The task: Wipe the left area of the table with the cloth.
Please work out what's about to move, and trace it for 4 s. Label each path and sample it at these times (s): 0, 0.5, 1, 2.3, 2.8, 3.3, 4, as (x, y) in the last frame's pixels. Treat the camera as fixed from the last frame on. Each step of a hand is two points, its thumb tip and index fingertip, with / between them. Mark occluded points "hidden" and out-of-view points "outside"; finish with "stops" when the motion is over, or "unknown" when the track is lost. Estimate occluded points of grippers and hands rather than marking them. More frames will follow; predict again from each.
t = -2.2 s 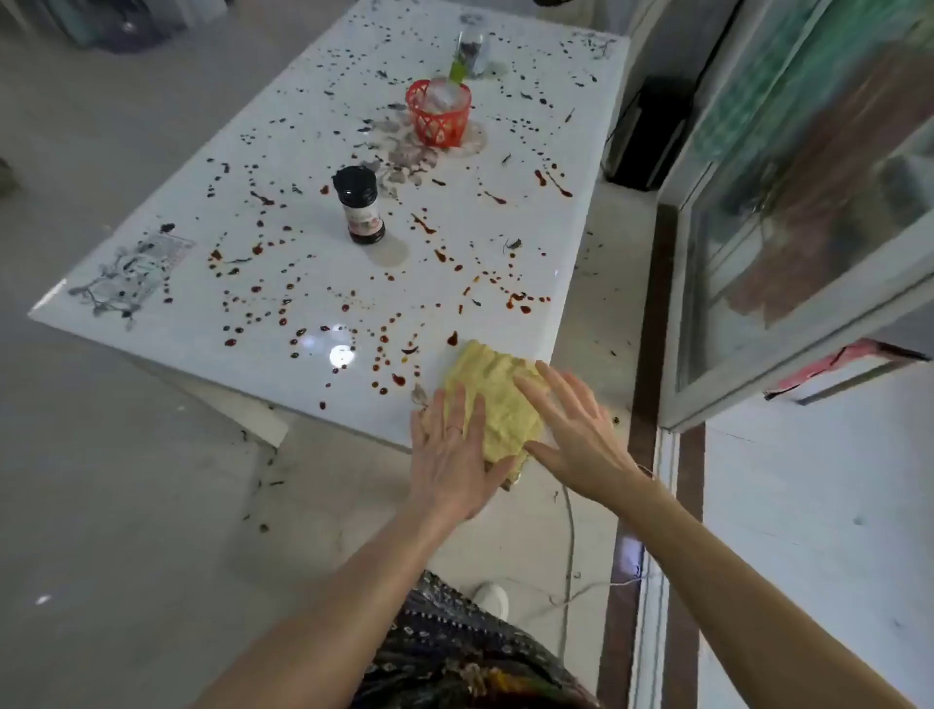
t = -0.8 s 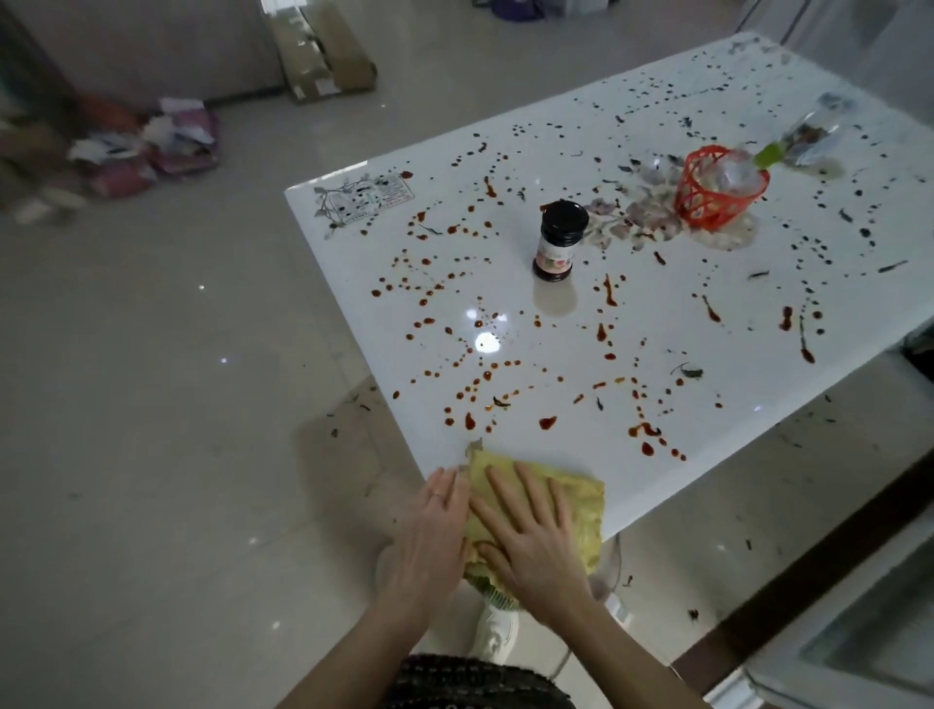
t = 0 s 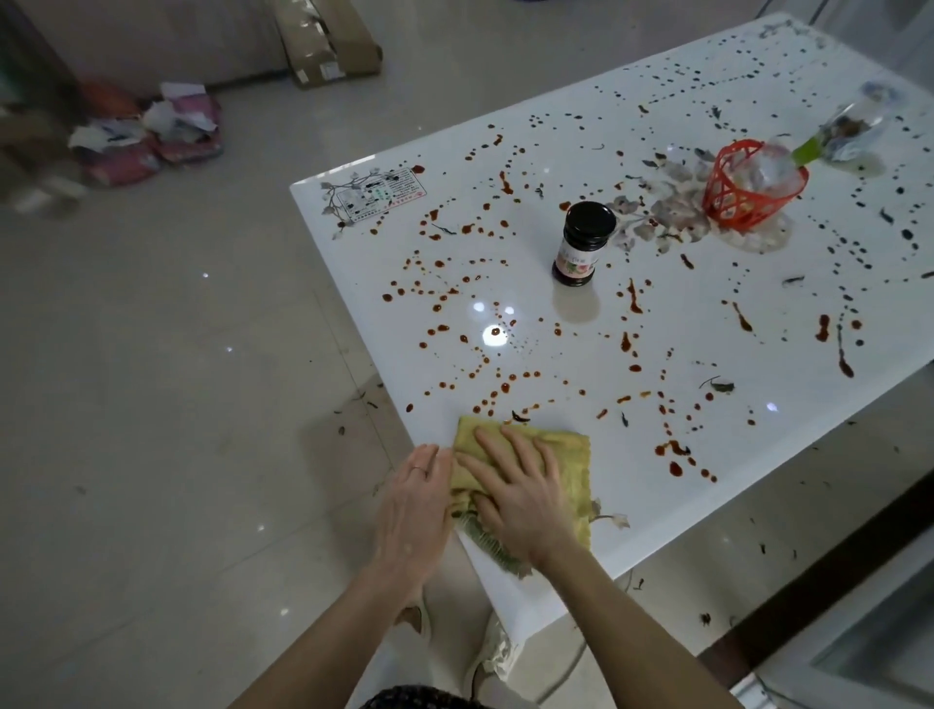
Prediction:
yellow-green cleaning cloth: (522, 487) (512, 457) (520, 458) (578, 493) (558, 493) (518, 476) (457, 421)
left hand: (448, 506)/(450, 457) (440, 480)/(448, 426) (447, 476)/(454, 426) (486, 485)/(489, 452) (478, 460)/(484, 455) (434, 455)/(448, 440) (407, 421)/(401, 382)
right hand: (474, 494)/(465, 455) (462, 459)/(458, 431) (469, 458)/(471, 420) (537, 489)/(556, 453) (488, 510)/(512, 452) (465, 494)/(486, 442) (408, 423)/(409, 389)

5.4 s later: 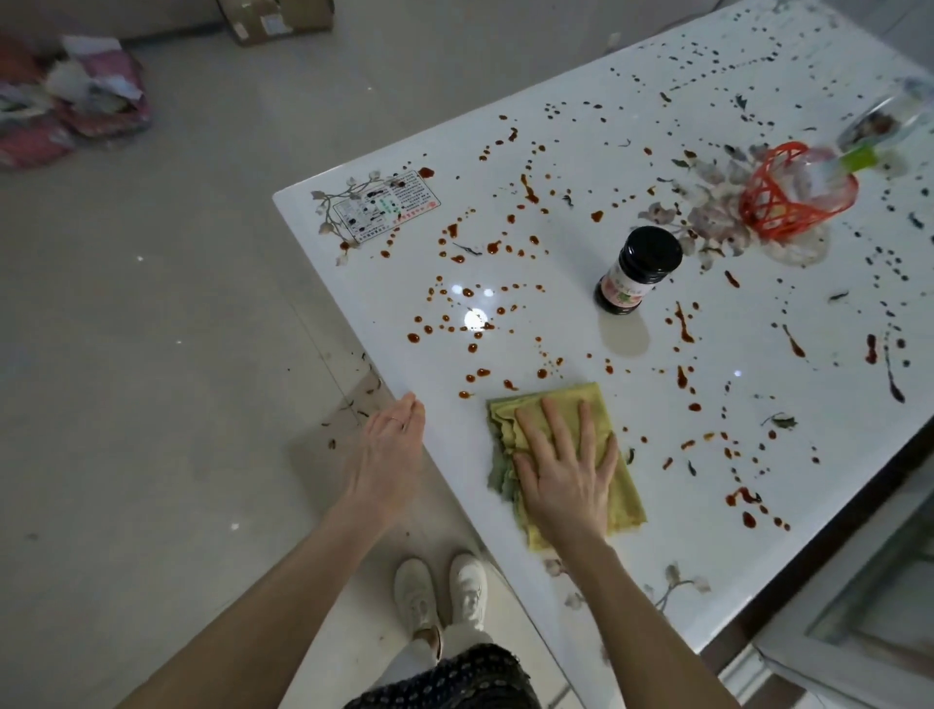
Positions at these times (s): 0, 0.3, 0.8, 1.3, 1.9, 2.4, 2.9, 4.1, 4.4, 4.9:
yellow-green cleaning cloth: (565, 463) (526, 495) (534, 435) (496, 437) (531, 410) (452, 354) (443, 334) (437, 291) (370, 258) (357, 248)
left hand: (405, 442)/(418, 387) (396, 453)/(414, 405) (390, 391)/(400, 345) (370, 370)/(383, 332) (403, 371)/(397, 314) (367, 358)/(373, 294) (337, 328)/(356, 277) (299, 274)/(317, 231) (288, 252)/(311, 215) (290, 227)/(307, 193)
right hand: (519, 449)/(526, 412) (474, 489)/(478, 450) (493, 408)/(513, 378) (461, 407)/(489, 381) (493, 393)/(506, 367) (416, 347)/(419, 321) (405, 321)/(419, 295) (403, 281)/(413, 255) (328, 265)/(332, 224) (309, 242)/(317, 216)

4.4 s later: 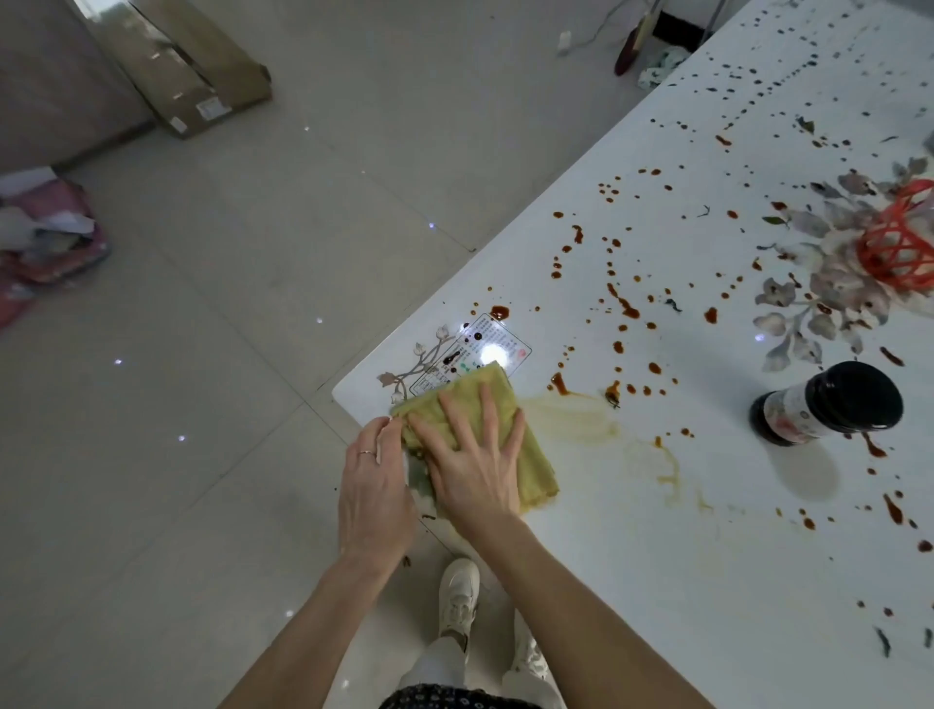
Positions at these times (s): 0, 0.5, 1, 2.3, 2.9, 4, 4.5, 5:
yellow-green cleaning cloth: (473, 444) (456, 438) (479, 434) (513, 368) (604, 417) (665, 480) (707, 521) (740, 558)
left hand: (388, 483)/(399, 424) (377, 443)/(384, 394) (371, 436)/(382, 391) (420, 399)/(429, 360) (454, 414)/(466, 378) (511, 450)/(526, 411) (547, 475)/(566, 432) (570, 499)/(590, 460)
right hand: (425, 465)/(418, 416) (400, 449)/(395, 408) (434, 425)/(441, 386) (468, 345)/(493, 312) (565, 385)/(593, 354) (634, 436)/(666, 411) (667, 476)/(698, 446) (693, 515)/(715, 474)

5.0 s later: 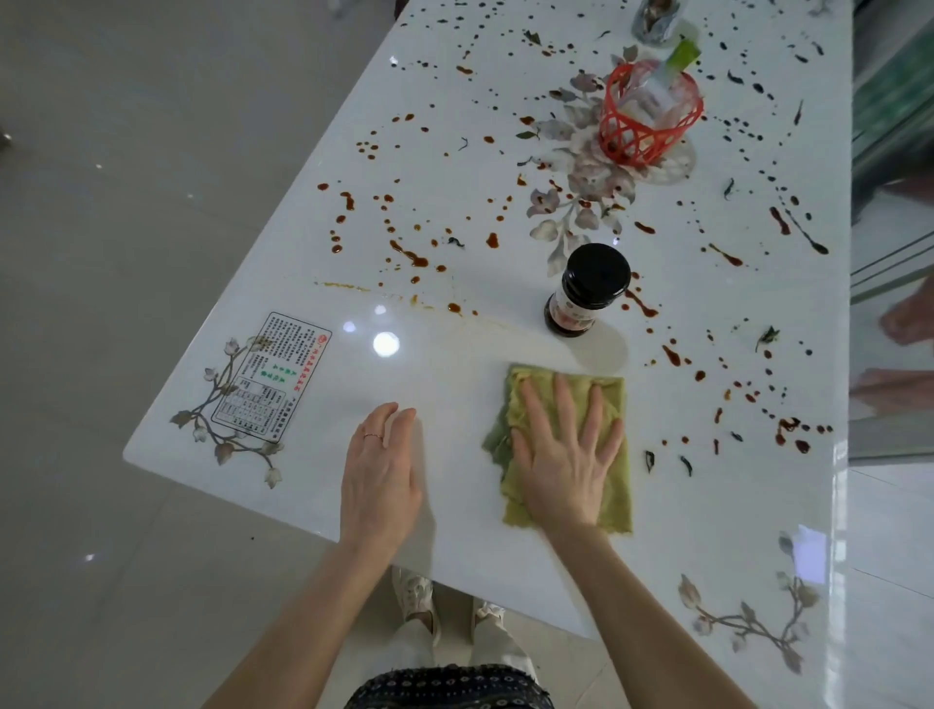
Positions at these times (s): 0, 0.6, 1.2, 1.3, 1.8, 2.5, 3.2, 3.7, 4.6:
yellow-green cleaning cloth: (565, 447) (604, 466) (665, 439) (666, 430) (666, 477) (748, 510) (800, 537) (814, 485) (808, 428)
left hand: (401, 461)/(409, 417) (456, 485)/(466, 435) (510, 504)/(522, 447) (522, 517)/(541, 467) (516, 528)/(538, 477) (639, 554)/(642, 499) (696, 633)/(691, 571) (720, 567)/(709, 504) (732, 520)/(701, 473)
right hand: (517, 427)/(530, 383) (552, 467)/(546, 418) (616, 441)/(604, 393) (618, 425)/(614, 381) (615, 468)/(614, 418) (701, 537)/(672, 488) (748, 554)/(722, 492) (785, 524)/(748, 478) (781, 466)/(747, 439)

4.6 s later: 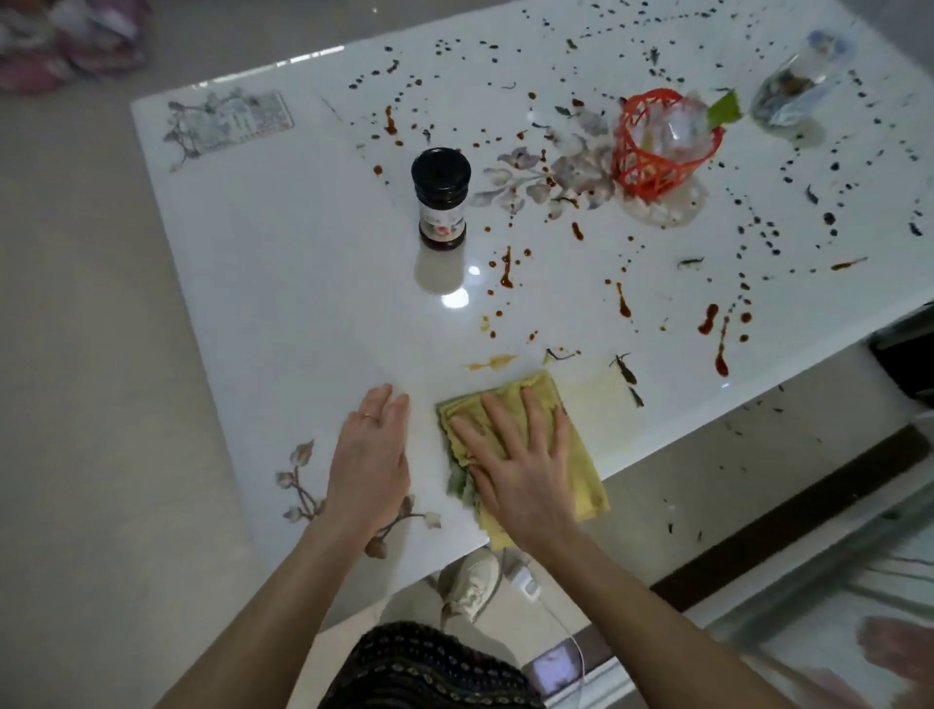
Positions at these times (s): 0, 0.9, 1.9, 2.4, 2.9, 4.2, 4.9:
yellow-green cleaning cloth: (521, 456) (541, 374) (540, 437) (598, 417) (527, 401) (520, 292) (537, 281)
left hand: (385, 448)/(400, 397) (362, 422)/(375, 376) (401, 423)/(412, 382) (396, 433)/(405, 386) (398, 430)/(409, 385) (393, 379)/(408, 338) (409, 371)/(424, 331)
right hand: (471, 461)/(462, 413) (487, 353)/(508, 314) (481, 442)/(485, 390) (548, 428)/(545, 378) (476, 402)/(473, 361) (478, 274)/(484, 241) (495, 260)/(508, 229)

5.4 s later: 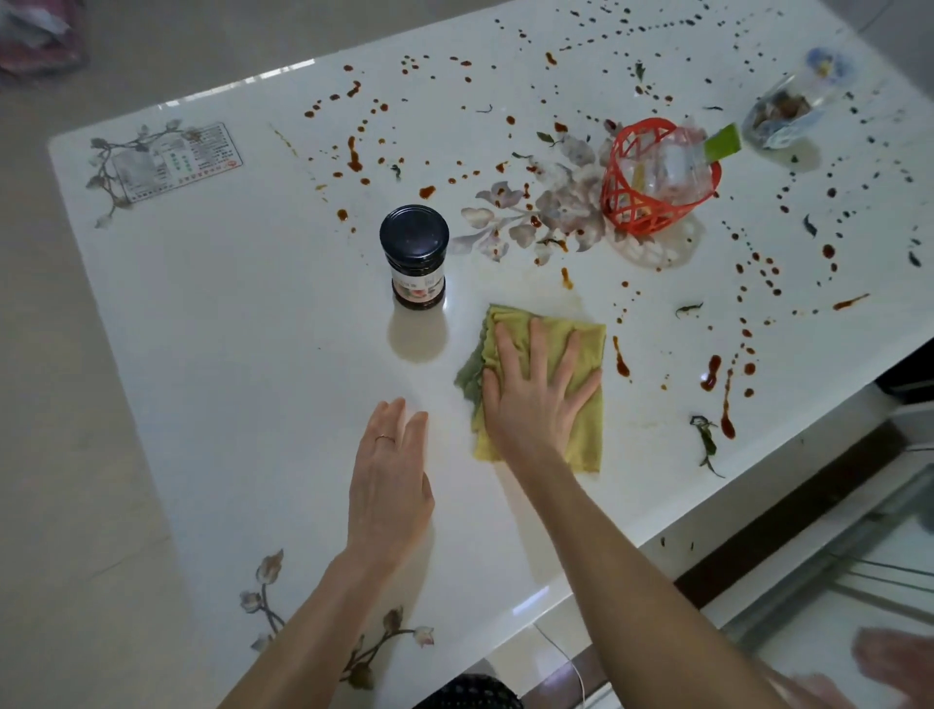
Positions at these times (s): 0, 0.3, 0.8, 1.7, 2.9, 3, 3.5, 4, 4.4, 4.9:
yellow-green cleaning cloth: (539, 387) (559, 385) (586, 397) (624, 423) (624, 486) (645, 465) (675, 437) (728, 397) (684, 416) (654, 374)
left hand: (401, 471)/(414, 421) (405, 471)/(417, 417) (407, 469)/(420, 417) (416, 460)/(421, 408) (431, 465)/(427, 411) (429, 460)/(427, 409) (491, 488)/(476, 435) (488, 480)/(473, 420) (481, 481)/(471, 419) (479, 480)/(474, 416)
right hand: (490, 366)/(504, 326) (509, 367)/(521, 326) (536, 377)/(549, 336) (576, 402)/(589, 357) (567, 484)/(571, 428) (591, 470)/(587, 417) (631, 442)/(615, 402) (686, 398)/(673, 359) (643, 427)/(621, 392) (615, 375)/(599, 338)

